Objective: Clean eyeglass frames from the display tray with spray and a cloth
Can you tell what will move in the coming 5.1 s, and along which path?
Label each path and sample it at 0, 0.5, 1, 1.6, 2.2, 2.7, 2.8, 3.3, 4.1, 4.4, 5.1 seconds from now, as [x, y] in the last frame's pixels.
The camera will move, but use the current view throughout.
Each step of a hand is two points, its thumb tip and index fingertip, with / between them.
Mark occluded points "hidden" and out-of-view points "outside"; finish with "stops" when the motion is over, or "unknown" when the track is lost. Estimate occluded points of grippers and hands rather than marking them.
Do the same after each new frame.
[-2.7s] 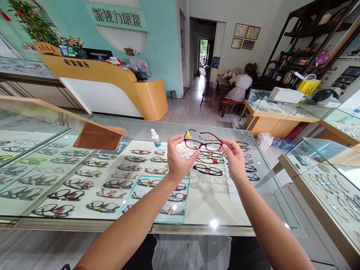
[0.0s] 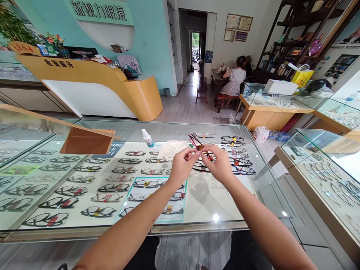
dark red eyeglasses with yellow tag: [200, 149] [200, 142] [205, 138] stops
thin-rimmed pinkish eyeglasses: [205, 136] [205, 136] [205, 136] [205, 136] [204, 132] [203, 135] [201, 140] [204, 149] [206, 152] [201, 148] [194, 141]
left hand: [201, 152]/[199, 154] [199, 144]/[197, 145] [202, 138]/[202, 138] [204, 137]/[204, 136] [206, 133]/[205, 133] [207, 137]/[203, 139] [204, 143]/[201, 145] [202, 150]/[201, 153] [204, 154]/[201, 154] [199, 148]/[197, 149] [192, 143]/[190, 143]
right hand: [201, 155]/[199, 154] [226, 135]/[222, 139] [236, 129]/[236, 147] [241, 127]/[238, 147] [239, 129]/[240, 147] [225, 134]/[227, 150] [216, 141]/[218, 151] [204, 153]/[209, 148] [206, 155]/[210, 150] [211, 153]/[213, 150] [204, 156]/[199, 149]

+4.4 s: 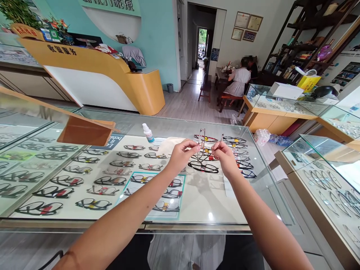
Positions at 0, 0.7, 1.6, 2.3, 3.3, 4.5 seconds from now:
thin-rimmed pinkish eyeglasses: [202, 147] [195, 139] [202, 145] [204, 149] [215, 141] [207, 147]
small white spray bottle: [148, 133] [148, 133] [148, 133] [148, 133] [150, 129] [192, 156]
left hand: [201, 147]/[198, 148] [194, 141]/[192, 141] [201, 148]/[199, 150] [204, 151]/[205, 152] [158, 128]/[156, 128] [196, 146]/[192, 164]
right hand: [213, 153]/[215, 150] [206, 156]/[201, 148] [215, 149]/[216, 131] [202, 156]/[199, 150] [215, 147]/[207, 149] [208, 150]/[198, 154]

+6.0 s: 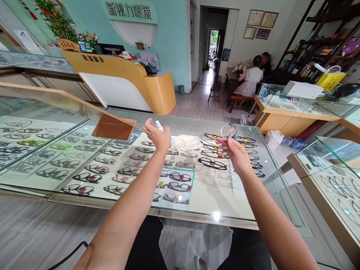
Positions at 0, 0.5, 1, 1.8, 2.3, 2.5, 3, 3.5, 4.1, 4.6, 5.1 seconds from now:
thin-rimmed pinkish eyeglasses: [226, 139] [225, 139] [226, 139] [226, 138] [225, 139] [225, 138] [226, 138] [226, 138] [224, 139] [218, 142] [215, 145]
small white spray bottle: [160, 128] [170, 135] [174, 132] [165, 128] [179, 135] [176, 135] [165, 129] stops
cream cleaning cloth: [187, 143] [191, 142] [188, 143] [188, 143] [188, 143] [188, 143] [188, 143] [189, 141] [192, 133] [200, 138] [204, 141]
left hand: [165, 129]/[154, 120] [195, 143]/[195, 141] [173, 136]/[175, 129] [174, 128]/[169, 122] [176, 139]/[181, 130] [175, 137]/[177, 133] [170, 132]/[160, 123] [195, 149]/[193, 147] [186, 128]/[188, 127] [186, 121]/[205, 132] [193, 125]/[213, 137]
right hand: [227, 140]/[219, 141] [228, 139]/[219, 141] [228, 139]/[219, 141] [229, 139]/[220, 141] [228, 139]/[219, 142] [227, 140]/[220, 142] [228, 139]/[220, 141] [228, 139]/[219, 142] [227, 140]/[217, 143] [220, 145]/[211, 150] [217, 147]/[208, 153]

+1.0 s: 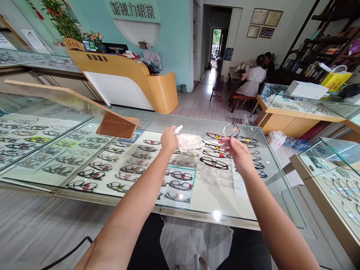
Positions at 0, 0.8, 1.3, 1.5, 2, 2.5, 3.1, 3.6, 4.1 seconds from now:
thin-rimmed pinkish eyeglasses: [228, 138] [229, 138] [228, 138] [228, 138] [228, 137] [228, 138] [227, 138] [220, 142] [217, 144]
small white spray bottle: [176, 131] [168, 127] [181, 134] [179, 133] [168, 128] stops
cream cleaning cloth: [190, 142] [190, 142] [190, 142] [190, 142] [190, 142] [191, 140] [194, 132] [202, 137] [207, 141]
left hand: [175, 134]/[177, 128] [177, 127]/[171, 121] [179, 138]/[184, 129] [177, 135]/[179, 132] [172, 131]/[163, 122] [197, 148]/[195, 146] [189, 126]/[190, 125] [188, 119]/[207, 131] [196, 124]/[216, 136]
right hand: [230, 139]/[222, 141] [231, 138]/[223, 141] [231, 139]/[222, 141] [230, 139]/[222, 141] [231, 139]/[222, 141] [231, 139]/[222, 141] [229, 140]/[220, 142] [223, 144]/[213, 149] [220, 146]/[211, 152]

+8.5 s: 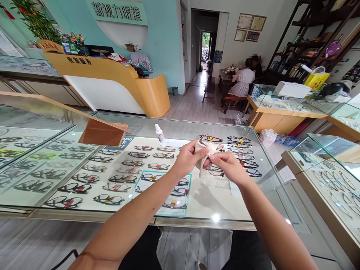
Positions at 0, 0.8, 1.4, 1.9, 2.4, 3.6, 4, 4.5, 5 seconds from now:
thin-rimmed pinkish eyeglasses: [209, 154] [210, 153] [209, 152] [208, 152] [207, 154] [207, 151] [207, 151] [203, 154] [221, 140]
left hand: [211, 149]/[205, 152] [208, 148]/[206, 153] [208, 147]/[205, 152] [204, 143]/[203, 151] [205, 146]/[202, 153] [211, 153]/[207, 149] [202, 141]/[200, 150] [198, 137]/[200, 151] [201, 137]/[207, 145]
right hand: [209, 157]/[203, 168] [212, 153]/[208, 166] [212, 150]/[207, 163] [211, 152]/[206, 164] [210, 154]/[205, 166] [211, 154]/[206, 165] [209, 153]/[202, 164] [205, 155]/[199, 165] [227, 143]/[217, 149]

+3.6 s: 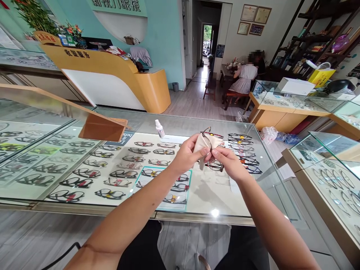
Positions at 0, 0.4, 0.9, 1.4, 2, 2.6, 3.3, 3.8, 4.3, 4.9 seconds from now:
thin-rimmed pinkish eyeglasses: [208, 148] [207, 148] [204, 150] [222, 137] [219, 139] [217, 140] stops
cream cleaning cloth: [205, 146] [205, 146] [202, 149] [206, 152] [210, 160] stops
left hand: [212, 149]/[207, 146] [203, 137]/[201, 146] [199, 133]/[200, 148] [201, 133]/[207, 141] [212, 146]/[219, 153] [215, 149]/[214, 159] [215, 149]/[214, 157] [218, 153]/[215, 155] [220, 162]/[219, 150] [212, 145]/[215, 151]
right hand: [212, 150]/[206, 162] [210, 149]/[202, 160] [206, 151]/[199, 161] [228, 139]/[218, 145] [224, 141]/[213, 146] [221, 142]/[210, 146] [218, 144]/[207, 146] [217, 146]/[205, 147] [219, 143]/[207, 145] [217, 145]/[207, 144]

